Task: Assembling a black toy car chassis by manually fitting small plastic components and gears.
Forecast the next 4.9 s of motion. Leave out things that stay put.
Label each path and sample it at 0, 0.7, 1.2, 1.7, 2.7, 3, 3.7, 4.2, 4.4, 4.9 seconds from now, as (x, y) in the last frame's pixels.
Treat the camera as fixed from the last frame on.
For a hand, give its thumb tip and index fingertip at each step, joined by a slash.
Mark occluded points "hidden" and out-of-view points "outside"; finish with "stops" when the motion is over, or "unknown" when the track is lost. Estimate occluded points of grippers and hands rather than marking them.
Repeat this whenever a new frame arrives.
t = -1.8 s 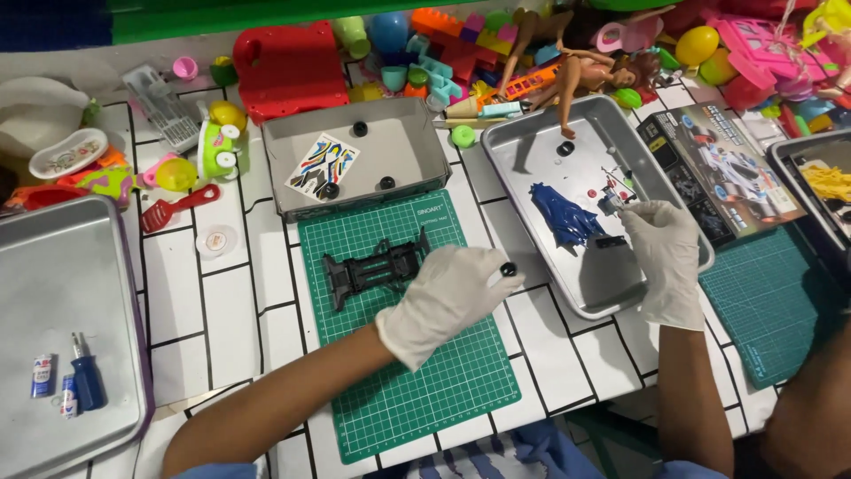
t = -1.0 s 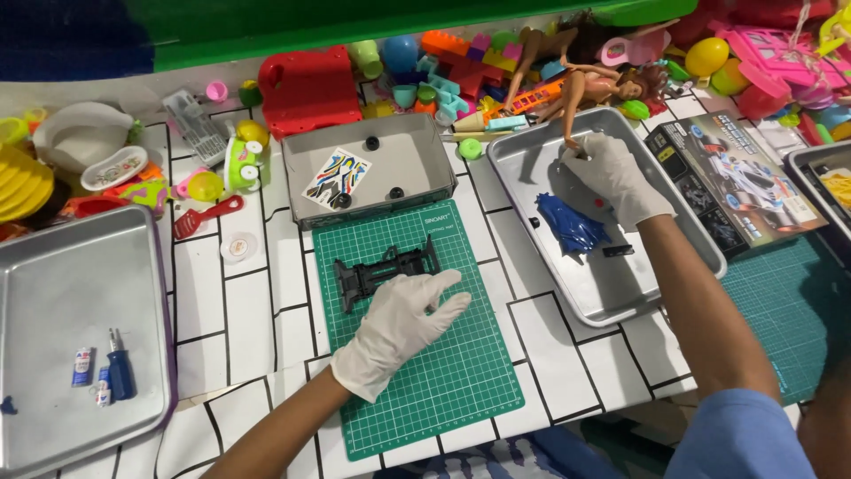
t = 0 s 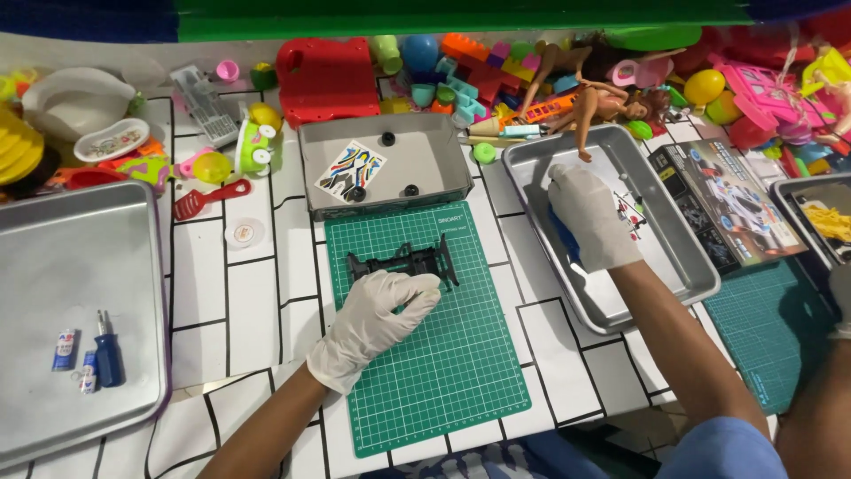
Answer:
black toy tire: (500, 241) (408, 264) (418, 268) (420, 267) (422, 265) (422, 271) (429, 287) (424, 278) (424, 279) (423, 285)
black wheel hub: hidden (415, 265) (421, 270) (421, 269) (422, 265) (422, 271) (427, 285) (423, 275) stops
left hand: (432, 292)/(434, 291) (416, 268)/(414, 243) (420, 277)/(424, 257) (421, 274)/(412, 256) (430, 280)/(415, 254) (430, 278)/(415, 257) (435, 297)/(423, 284) (429, 282)/(419, 264) (427, 283)/(418, 267) (421, 272)/(418, 267)
right hand: (554, 187)/(552, 175) (430, 266)/(419, 250) (429, 273)/(426, 249) (426, 277)/(424, 251) (427, 274)/(427, 252) (429, 281)/(435, 249) (432, 289)/(430, 279) (430, 286)/(432, 253) (424, 284)/(425, 258) (415, 288)/(418, 266)

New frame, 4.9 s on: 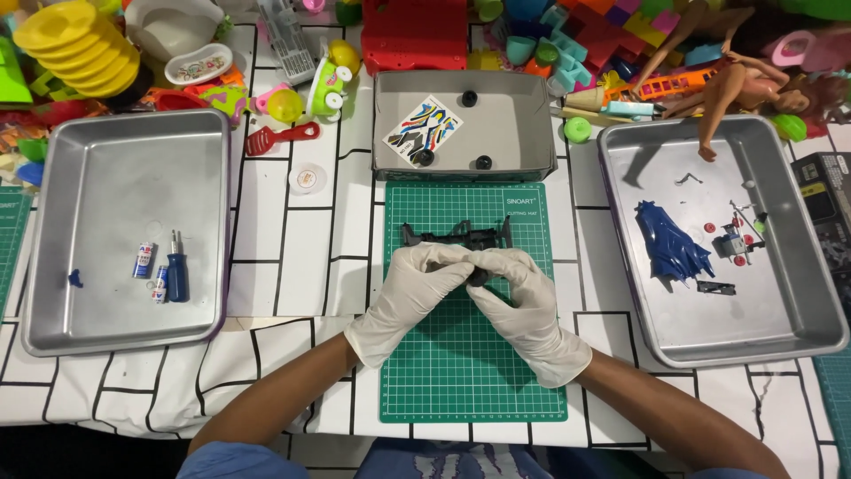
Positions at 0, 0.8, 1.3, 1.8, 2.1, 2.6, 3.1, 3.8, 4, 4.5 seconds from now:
black toy tire: (476, 275) (480, 271) (476, 276) (463, 171) (454, 103) stops
blue car body shell: (672, 245) (672, 245) (672, 245) (672, 245) (672, 245) (661, 241) (677, 261) stops
left hand: (477, 263)/(475, 258) (475, 276)/(476, 272) (476, 282)/(473, 268) (424, 217)/(426, 198) (400, 203)/(398, 189) (406, 202)/(406, 192) (411, 207)/(411, 201) (416, 210)/(418, 203) stops
right hand: (467, 279)/(475, 257) (489, 279)/(486, 256) (482, 281)/(481, 267) (516, 229)/(515, 209) (499, 138)/(497, 107) (664, 263)/(685, 236) (723, 279)/(721, 235) (765, 254)/(753, 241) (737, 248)/(735, 231) (745, 188)/(740, 184)

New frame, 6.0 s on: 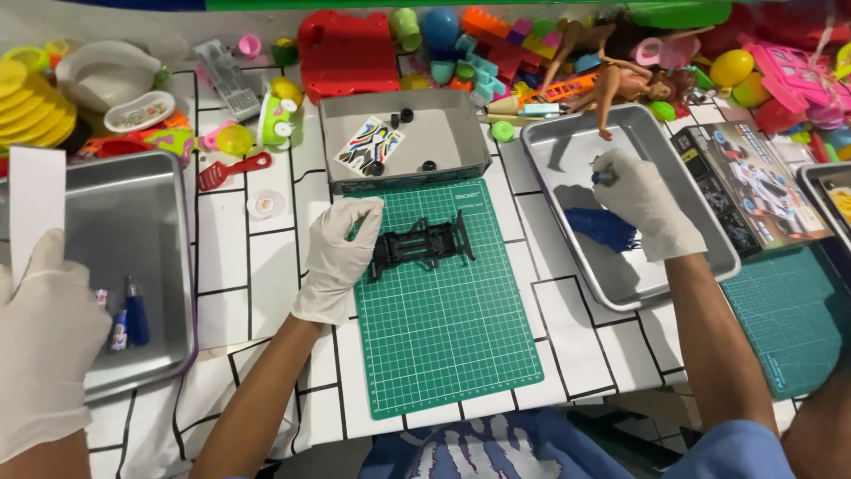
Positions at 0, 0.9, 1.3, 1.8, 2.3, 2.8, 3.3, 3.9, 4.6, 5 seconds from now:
small silver and blue motor: (602, 177) (449, 250) (460, 246) (463, 246) (465, 259) (461, 261) stops
left hand: (382, 210)/(382, 209) (445, 257)/(448, 254) (433, 248)/(444, 242) (442, 256)/(445, 244) (448, 276)/(445, 263) (454, 275)/(451, 263) (455, 276)/(451, 270) (465, 271)/(456, 249) (445, 264)/(449, 235) (443, 268)/(447, 240)
right hand: (597, 194)/(595, 168) (442, 262)/(446, 245) (466, 245)/(454, 225) (469, 244)/(462, 227) (463, 258)/(466, 235) (451, 262)/(456, 243) (456, 257)/(458, 241) (453, 258)/(453, 242) (454, 263)/(453, 246) (458, 266)/(457, 251)

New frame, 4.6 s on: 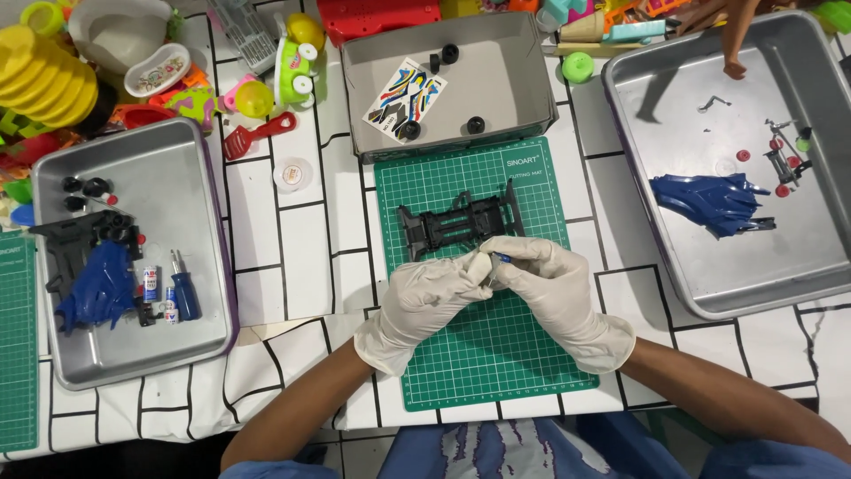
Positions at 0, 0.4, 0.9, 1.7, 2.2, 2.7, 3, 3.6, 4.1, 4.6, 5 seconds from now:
black toy car chassis: (460, 224) (460, 224) (460, 224) (460, 224) (460, 224) (460, 224) (460, 224) (460, 224) (460, 224) (460, 230) (472, 239)
small silver and blue motor: (496, 266) (499, 271) (499, 276) (496, 249) (489, 257) (489, 259) (483, 262) (479, 265) (707, 224) (700, 248) (700, 248)
left hand: (477, 275)/(483, 239) (474, 280)/(480, 245) (463, 288)/(469, 254) (498, 285)/(480, 233) (497, 285)/(480, 233) (501, 282)/(484, 236) (500, 286)/(489, 244) (490, 291)/(483, 248) (426, 243)/(403, 180) (423, 224)/(417, 196) (437, 259)/(434, 238)
right hand: (491, 263)/(492, 241) (495, 267)/(497, 246) (486, 274)/(486, 252) (480, 253)/(494, 229) (479, 264)/(489, 243) (479, 266)/(484, 244) (474, 266)/(479, 246) (486, 268)/(488, 254) (707, 257)/(701, 227) (739, 136)/(748, 114) (704, 114)/(713, 98)

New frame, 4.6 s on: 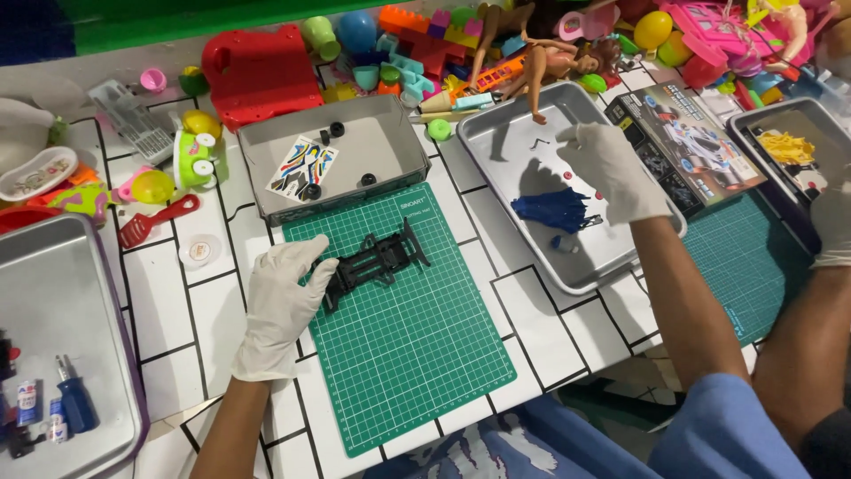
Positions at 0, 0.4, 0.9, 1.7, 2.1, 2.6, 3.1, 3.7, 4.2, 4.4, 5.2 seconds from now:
black toy car chassis: (371, 263) (381, 267) (383, 268) (385, 275) (380, 276) (382, 276) (380, 277) (386, 274) stops
bent metal contact strip: (539, 141) (536, 147) (530, 157) (371, 246) (376, 248) (375, 251) (367, 249) (371, 252) (375, 254) (383, 252) (383, 252)
left hand: (336, 263)/(327, 240) (353, 290)/(347, 271) (377, 308)/(365, 272) (393, 332)/(369, 250) (390, 319)/(366, 248) (395, 326)/(370, 249) (393, 321)/(368, 252) (391, 336)/(367, 249) stops
right hand: (556, 156)/(556, 141) (535, 147)/(538, 136) (545, 162)/(538, 158) (386, 250)/(374, 244) (386, 251)/(379, 247) (384, 251)/(377, 246) (381, 237)/(369, 239) (383, 235)/(371, 230) (384, 246)/(364, 238) (411, 225)/(395, 214) (593, 150)/(591, 142)

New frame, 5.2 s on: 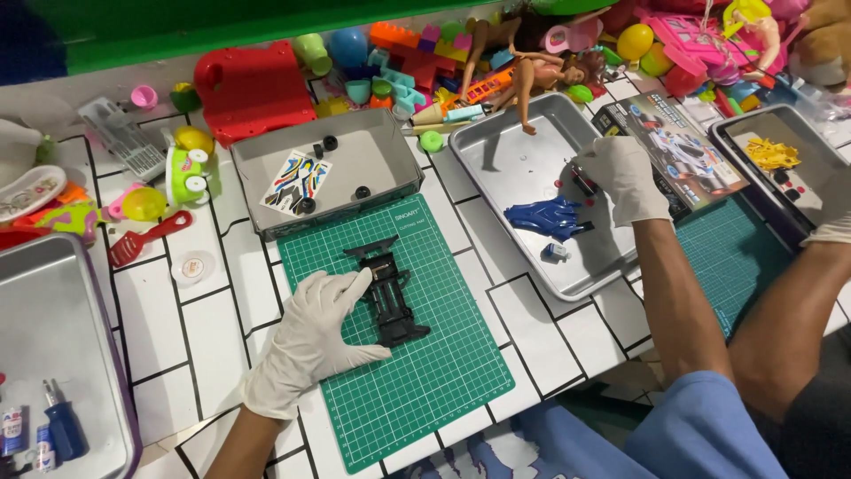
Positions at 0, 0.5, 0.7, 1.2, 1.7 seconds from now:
right hand: (584, 161)/(582, 153) (576, 154)/(574, 140) (572, 166)/(566, 162) (570, 165)/(565, 156) (539, 163)/(520, 159)

